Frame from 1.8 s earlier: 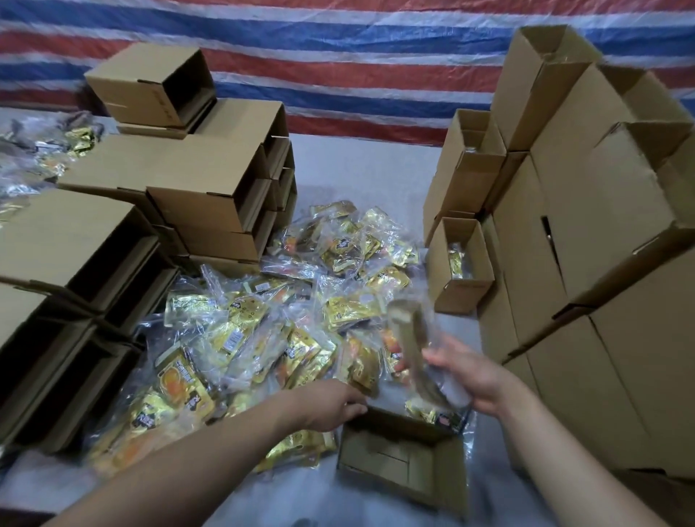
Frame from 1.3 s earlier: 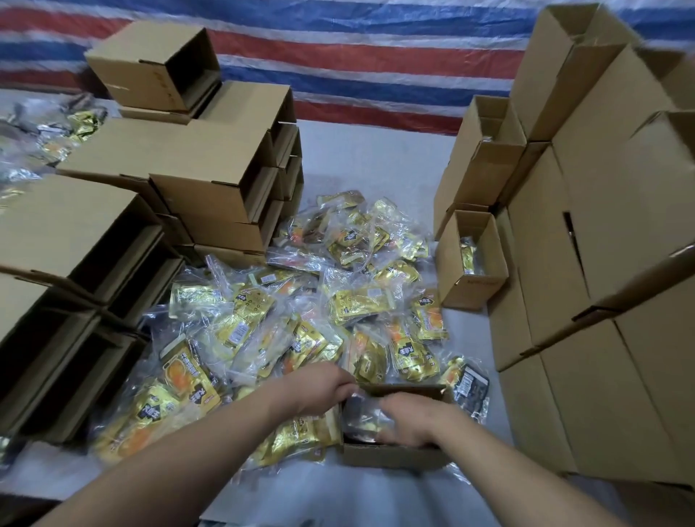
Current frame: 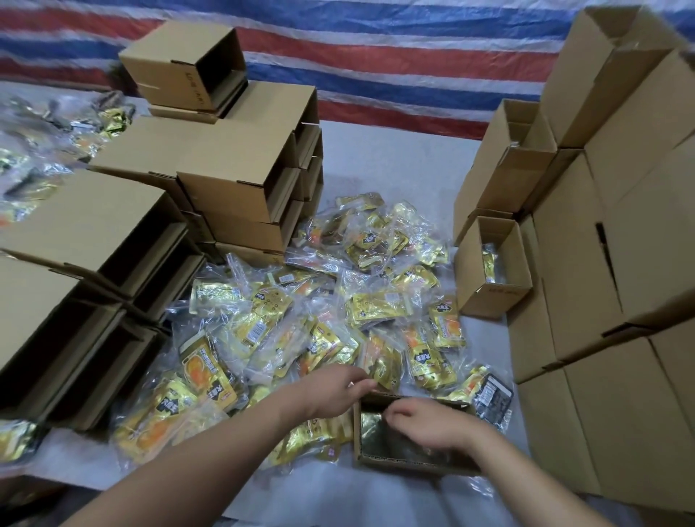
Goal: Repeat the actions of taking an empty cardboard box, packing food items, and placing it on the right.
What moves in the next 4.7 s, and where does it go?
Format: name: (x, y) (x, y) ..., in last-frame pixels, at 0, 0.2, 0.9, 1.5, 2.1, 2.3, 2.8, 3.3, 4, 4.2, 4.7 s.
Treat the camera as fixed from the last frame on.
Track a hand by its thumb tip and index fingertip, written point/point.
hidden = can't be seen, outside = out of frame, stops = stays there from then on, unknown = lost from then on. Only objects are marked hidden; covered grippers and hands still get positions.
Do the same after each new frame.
clear bag of gold snack packets: (282, 346) (282, 346) (286, 338) (340, 291) (429, 273) (476, 302) (392, 436) (390, 429) (383, 425) (382, 427) (404, 430)
left hand: (373, 380)/(367, 386) (344, 370)/(342, 366) (286, 329)/(279, 322) (316, 264)/(337, 279) (451, 288)/(407, 215) (440, 331)/(416, 254) (371, 390)/(376, 392) (377, 388)/(385, 389) stops
right hand: (386, 413)/(382, 425) (400, 392)/(391, 389) (414, 362)/(406, 358) (373, 278)/(347, 304) (429, 267)/(394, 272) (465, 303)/(448, 279) (416, 442)/(393, 426) (402, 446)/(388, 418) (389, 417)/(390, 435) (380, 420)/(383, 443) (445, 409)/(432, 402)

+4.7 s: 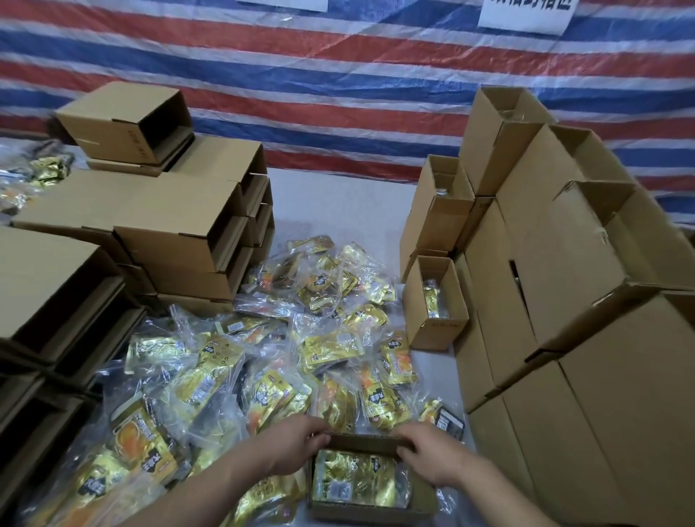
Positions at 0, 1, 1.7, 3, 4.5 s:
small open cardboard box: (371, 478) (440, 251) (464, 258) (460, 257) (454, 262)
clear bag of gold snack packets: (358, 478) (435, 255) (464, 255) (463, 252) hidden
left hand: (331, 432)/(335, 437) (427, 271)/(415, 265) (453, 258)/(443, 264) (462, 250)/(437, 257) (160, 131)/(133, 103)
right hand: (397, 450)/(384, 444) (472, 269)/(459, 278) (497, 265)/(490, 267) (488, 271)/(486, 296) (201, 95)/(220, 97)

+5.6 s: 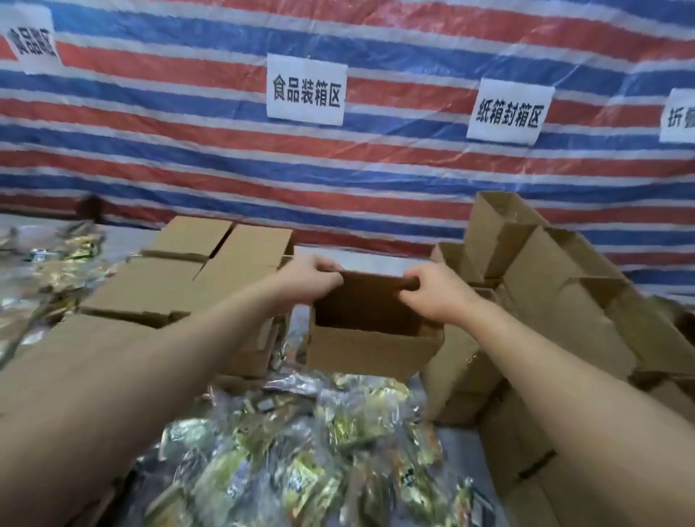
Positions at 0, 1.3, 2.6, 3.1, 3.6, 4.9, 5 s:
small open cardboard box: (372, 324) outside outside outside outside outside outside
clear bag of gold snack packets: (367, 489) (367, 489) (397, 434) (425, 409) (469, 436) outside outside
left hand: (339, 277)/(349, 280) (372, 473)/(359, 475) (411, 450)/(407, 431) (415, 392)/(385, 364) outside (382, 504)/(382, 507) (380, 500)/(381, 503)
right hand: (395, 293)/(397, 295) outside (416, 415)/(386, 436) (430, 389)/(395, 397) (474, 420)/(440, 429) outside outside

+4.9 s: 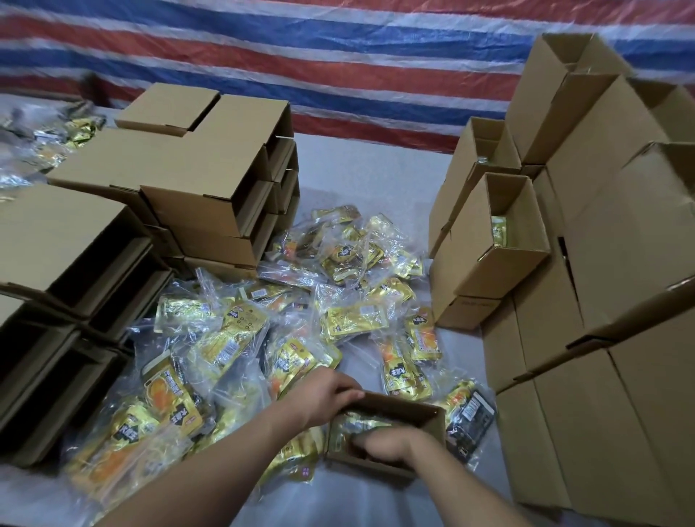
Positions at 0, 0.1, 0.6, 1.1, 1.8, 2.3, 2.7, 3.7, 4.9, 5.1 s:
small open cardboard box: (386, 435) (385, 428) (387, 423) (388, 416) (388, 416) (388, 416) (388, 416) (386, 425) stops
clear bag of gold snack packets: (353, 319) (353, 319) (353, 319) (362, 309) (383, 276) (410, 242) (420, 303) (362, 422) (365, 419) (378, 424)
left hand: (361, 388)/(363, 391) (360, 384)/(362, 387) (362, 377)/(360, 382) (361, 329)/(351, 312) (382, 300)/(374, 280) (435, 232)/(410, 238) (397, 314)/(393, 308) (347, 382)/(352, 380) stops
right hand: (352, 439)/(356, 459) (356, 433)/(356, 451) (391, 373)/(392, 360) (397, 361)/(403, 368) (418, 304)/(408, 310) (429, 232)/(388, 237) (411, 337)/(418, 290) (374, 432)/(363, 407) (380, 416)/(372, 415) (389, 383)/(387, 390)

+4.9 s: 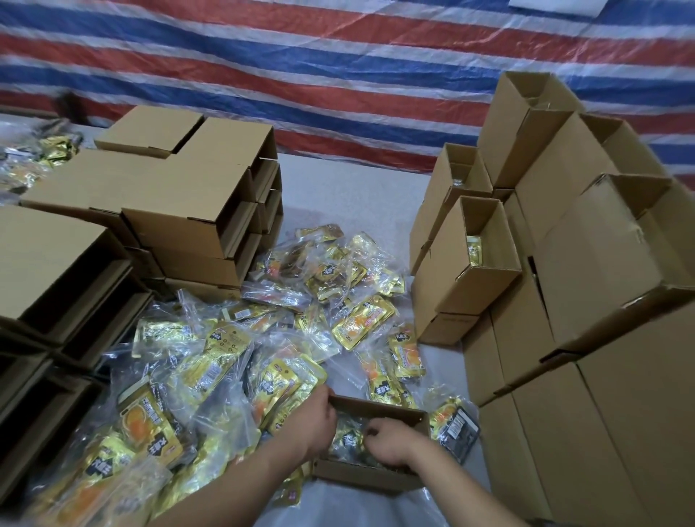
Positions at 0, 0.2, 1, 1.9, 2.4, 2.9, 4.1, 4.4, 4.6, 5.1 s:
small open cardboard box: (369, 443) (372, 445) (383, 363) (469, 122) (480, 128) (487, 135) (481, 142) stops
clear bag of gold snack packets: (351, 441) (364, 445) (393, 360) (481, 84) (494, 87) (501, 94) (496, 98) (492, 94) (492, 86) hidden
left hand: (333, 402)/(336, 401) (332, 402)/(335, 403) (331, 271)/(319, 269) (480, 90)/(485, 100) (478, 104)/(479, 116) (483, 112)/(481, 124) (491, 86)/(466, 114) (484, 83)/(456, 113) (456, 92)/(448, 117) (231, 103)/(239, 123)
right hand: (365, 437)/(358, 436) (375, 403)/(372, 410) (426, 345)/(419, 336) (511, 94)/(516, 105) (518, 105)/(513, 122) (524, 114)/(520, 125) (525, 115)/(515, 132) (516, 119)/(508, 135) (473, 109)/(460, 125) (286, 71)/(274, 84)

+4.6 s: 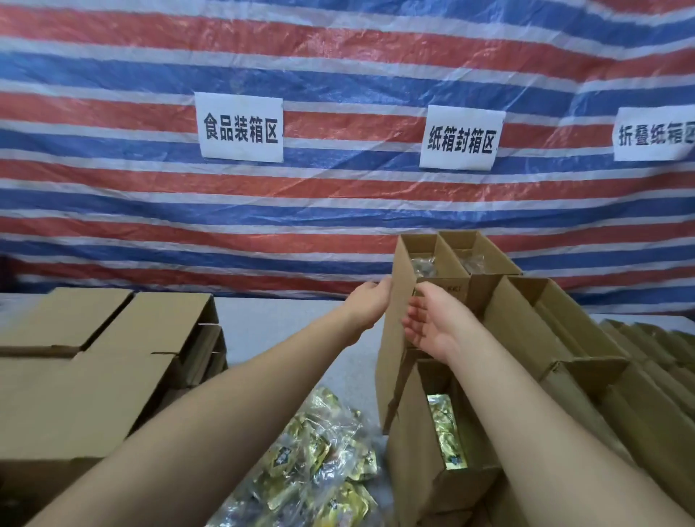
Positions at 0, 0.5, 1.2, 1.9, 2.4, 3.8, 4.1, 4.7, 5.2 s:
left hand: (390, 271)/(388, 287) (138, 322)/(148, 340) outside outside outside outside outside outside outside
right hand: (410, 288)/(401, 302) (202, 287)/(187, 304) outside outside outside outside outside outside outside

